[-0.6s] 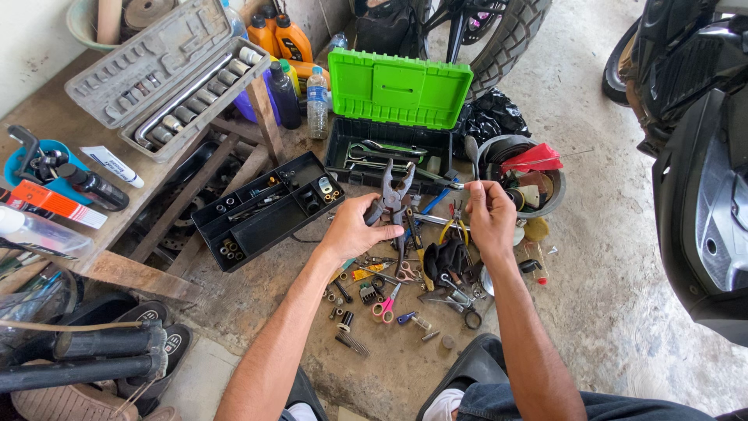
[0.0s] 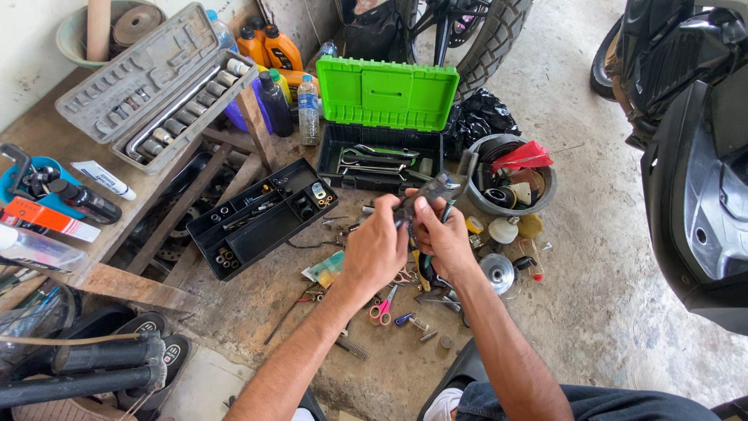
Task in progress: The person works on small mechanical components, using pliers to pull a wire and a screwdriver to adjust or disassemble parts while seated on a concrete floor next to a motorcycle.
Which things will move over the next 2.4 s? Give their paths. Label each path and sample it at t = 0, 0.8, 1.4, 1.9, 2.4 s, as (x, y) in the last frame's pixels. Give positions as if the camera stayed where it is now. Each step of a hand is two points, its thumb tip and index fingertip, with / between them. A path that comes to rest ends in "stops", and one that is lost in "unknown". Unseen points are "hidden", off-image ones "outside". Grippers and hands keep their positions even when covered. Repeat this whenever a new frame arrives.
dark-handled metal pliers: (425, 196) (400, 203) (391, 196) stops
slim tool with bent gray end: (462, 178) (434, 183) (434, 179) (384, 210) (428, 183)
left hand: (405, 225)/(392, 202) (387, 233)/(377, 215) (373, 225)/(360, 204) stops
right hand: (422, 201)/(411, 197) (460, 187)/(439, 191) (444, 192)/(437, 209) (396, 220)/(401, 232) (436, 198)/(428, 214)

